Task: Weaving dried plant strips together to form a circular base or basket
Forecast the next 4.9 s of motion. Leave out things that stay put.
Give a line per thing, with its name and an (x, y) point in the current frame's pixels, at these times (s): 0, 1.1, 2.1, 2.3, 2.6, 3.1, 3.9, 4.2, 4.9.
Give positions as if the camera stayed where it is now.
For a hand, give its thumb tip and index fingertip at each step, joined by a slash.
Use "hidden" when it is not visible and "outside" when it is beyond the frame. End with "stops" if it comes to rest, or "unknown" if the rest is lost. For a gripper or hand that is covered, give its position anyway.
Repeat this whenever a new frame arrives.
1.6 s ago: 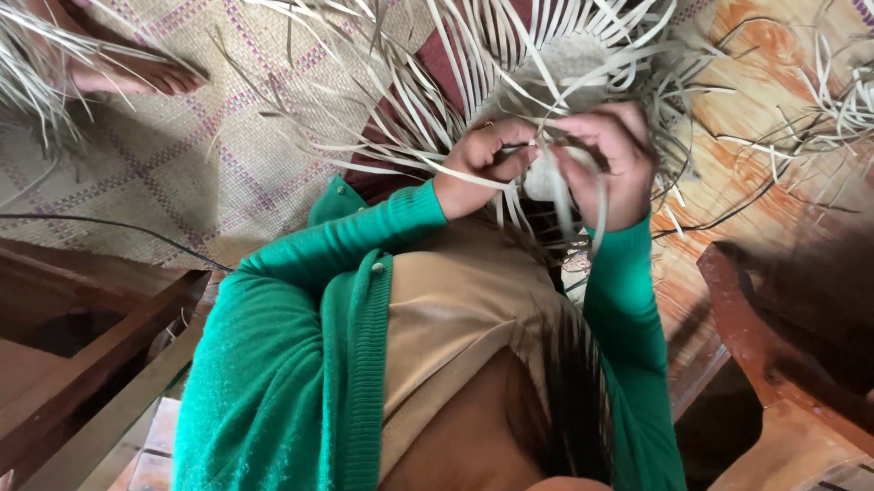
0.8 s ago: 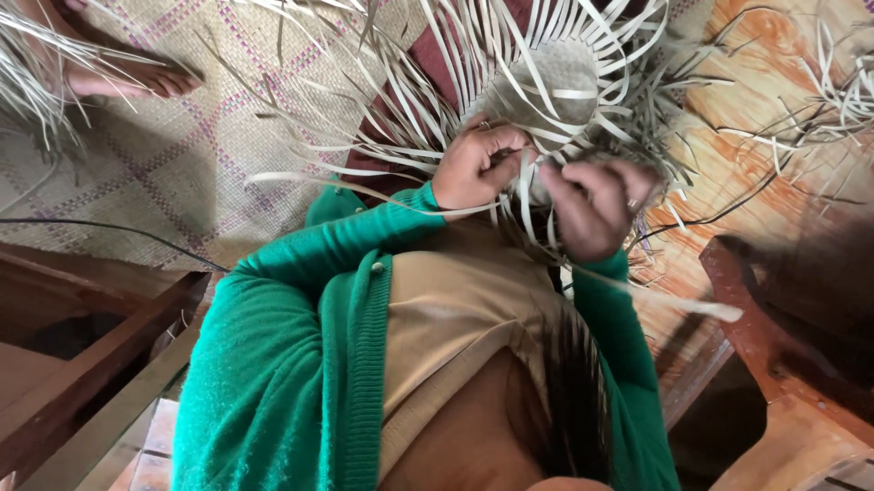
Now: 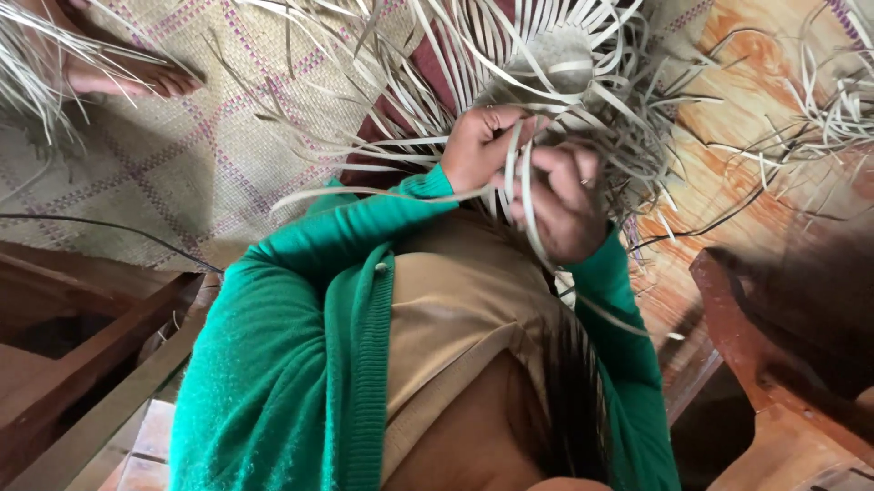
partly woven basket of pale plant strips: (544, 93) (545, 102) (534, 95) (544, 100) (531, 91) (540, 91) (527, 94) (535, 90) (533, 79)
left hand: (537, 125)/(528, 150) (535, 157)/(535, 133) unknown
right hand: (505, 208)/(503, 184) (857, 69)/(823, 1) (532, 135)/(527, 122) (559, 125)/(552, 95) (561, 128)/(554, 106) (549, 138)/(543, 118) (540, 151)/(561, 108) (529, 157)/(571, 137) (523, 164)/(538, 144)

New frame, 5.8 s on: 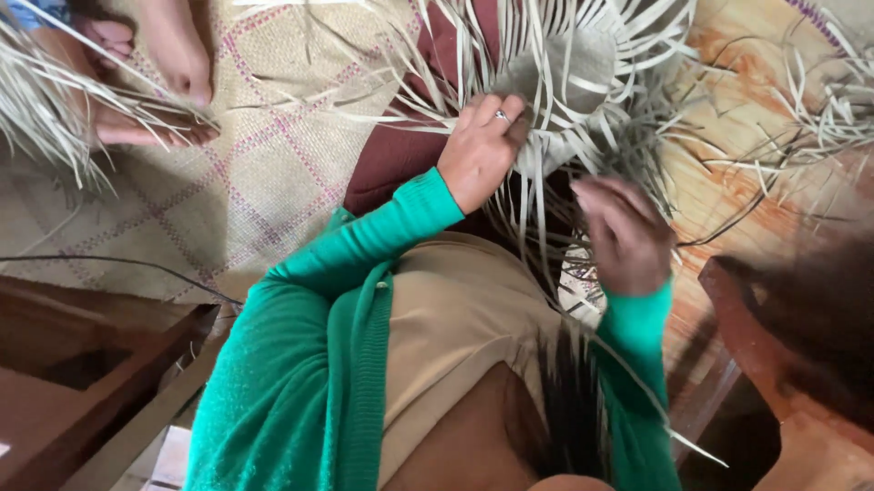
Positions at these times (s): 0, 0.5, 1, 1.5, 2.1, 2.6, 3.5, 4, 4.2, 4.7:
left hand: (519, 141)/(522, 120) (526, 140)/(532, 136) (530, 151)/(523, 155) (526, 153)/(523, 157) (538, 153)/(531, 161) (529, 161)/(535, 151) (534, 152)/(526, 158) (534, 157)/(534, 142) (537, 156)/(538, 158) (541, 148)/(544, 148)
right hand: (580, 204)/(572, 181) (546, 153)/(544, 136) (540, 156)/(534, 150) (532, 165)/(532, 163) (550, 159)/(532, 156) (550, 142)/(550, 133) (549, 168)/(541, 177) (556, 138)/(570, 141) (556, 156)/(556, 169) (621, 205)/(616, 205)

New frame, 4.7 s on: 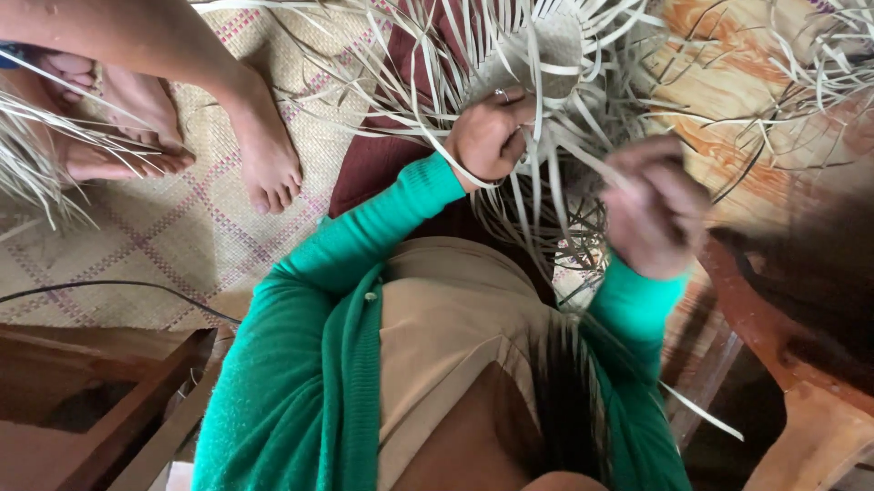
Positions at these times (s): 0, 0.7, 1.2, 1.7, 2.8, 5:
left hand: (528, 129)/(531, 129) (533, 132)/(533, 133) (517, 135)/(537, 135) (536, 119)/(539, 116) (546, 135)/(571, 123) outside
right hand: (613, 185)/(609, 185) (556, 126)/(551, 112) (757, 57)/(737, 52) (601, 146)/(596, 120) (727, 52)/(768, 47) (610, 242)/(567, 262)

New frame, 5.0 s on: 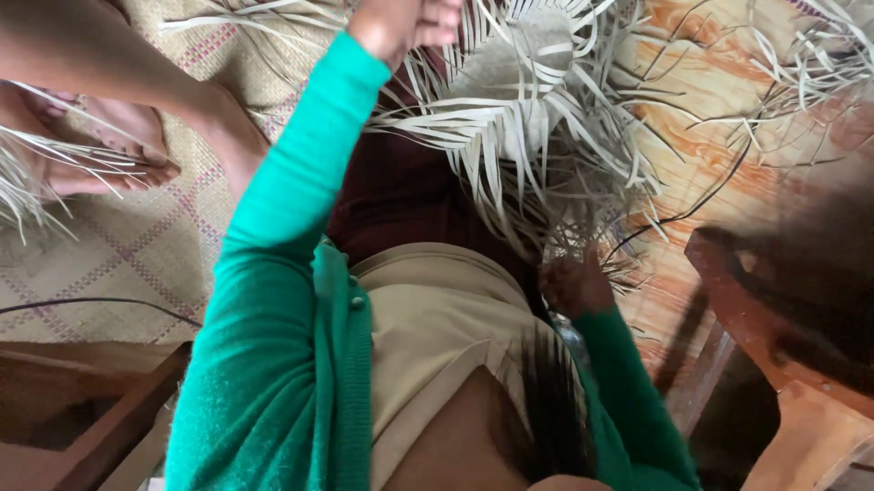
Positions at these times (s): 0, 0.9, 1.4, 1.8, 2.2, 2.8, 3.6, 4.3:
partly woven basket of pale plant strips: (511, 82) (507, 89) (506, 88) (502, 88) (502, 87) (502, 97) stops
left hand: outside (479, 135)/(489, 139) (483, 142)/(488, 143) (489, 136)/(486, 139) (487, 124)/(494, 130) (500, 146)/(505, 137) (517, 143)/(511, 130) (449, 156)/(482, 132)
right hand: (599, 244)/(558, 265) (503, 153)/(502, 151) (493, 157)/(486, 153) (491, 167)/(488, 167) (492, 174)/(488, 167) (517, 154)/(537, 144) (504, 189)/(488, 171) (431, 181)/(422, 128)

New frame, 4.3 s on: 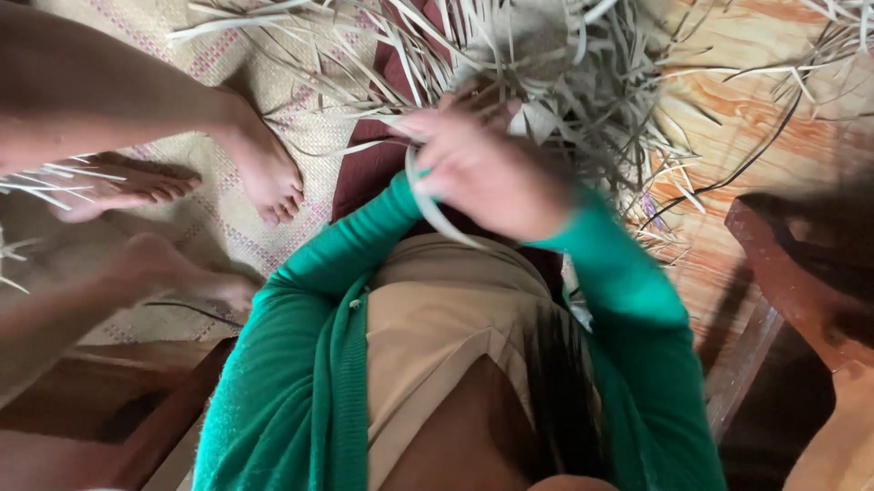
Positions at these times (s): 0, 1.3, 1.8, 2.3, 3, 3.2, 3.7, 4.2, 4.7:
partly woven basket of pale plant strips: (522, 65) (534, 89) (515, 96) (509, 103) (525, 92) (530, 98) (525, 92) (528, 90) (519, 96)
left hand: (467, 138)/(502, 109) (519, 104)/(516, 103) (479, 128)/(485, 116) (469, 121)/(477, 110) (499, 118)/(516, 90) (490, 136)/(520, 105) (508, 124)/(510, 116) (513, 116)/(509, 121) (511, 105)/(499, 122)
right hand: (445, 169)/(431, 114) (567, 119)/(558, 99) (566, 134)/(565, 124) (568, 132)/(570, 122) (567, 114)/(567, 98) (583, 102)/(561, 87) (611, 98)/(618, 76) (589, 114)/(613, 85) (593, 109)/(602, 88)

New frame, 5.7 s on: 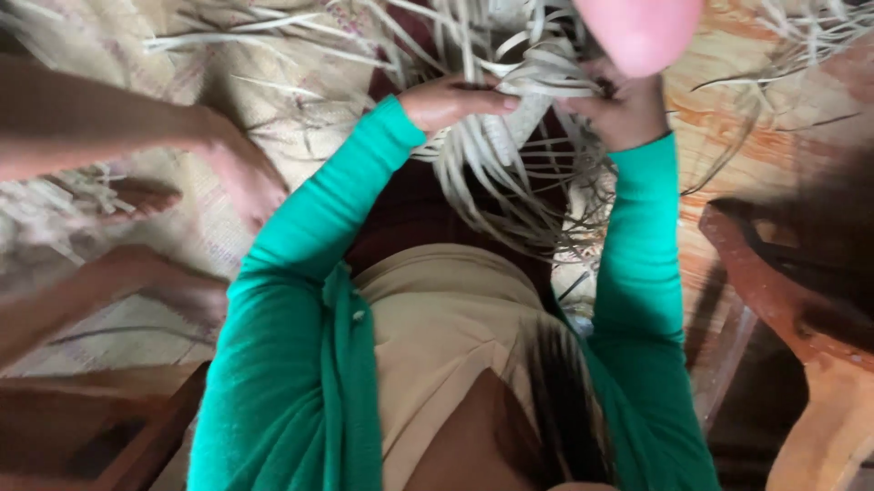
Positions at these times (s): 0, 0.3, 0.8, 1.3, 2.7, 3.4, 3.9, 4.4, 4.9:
partly woven basket of pale plant strips: (508, 79) (508, 81) (498, 88) (505, 88) (510, 111) (509, 104) (523, 89) (515, 83) (489, 83)
left hand: (506, 106)/(512, 99) (478, 93)/(492, 93) (448, 120)/(442, 114) (446, 116)/(450, 106) (445, 115)/(454, 103) (437, 120)/(451, 102) (492, 114)/(488, 107) (463, 106)/(459, 107) (446, 95)/(450, 104)
right hand: (568, 108)/(577, 73) (566, 100)/(576, 59) (580, 95)/(577, 55) (595, 120)/(578, 49) (589, 131)/(572, 121) (583, 116)/(557, 96) (577, 131)/(594, 103) (578, 82)/(576, 38) (565, 70)/(555, 34)

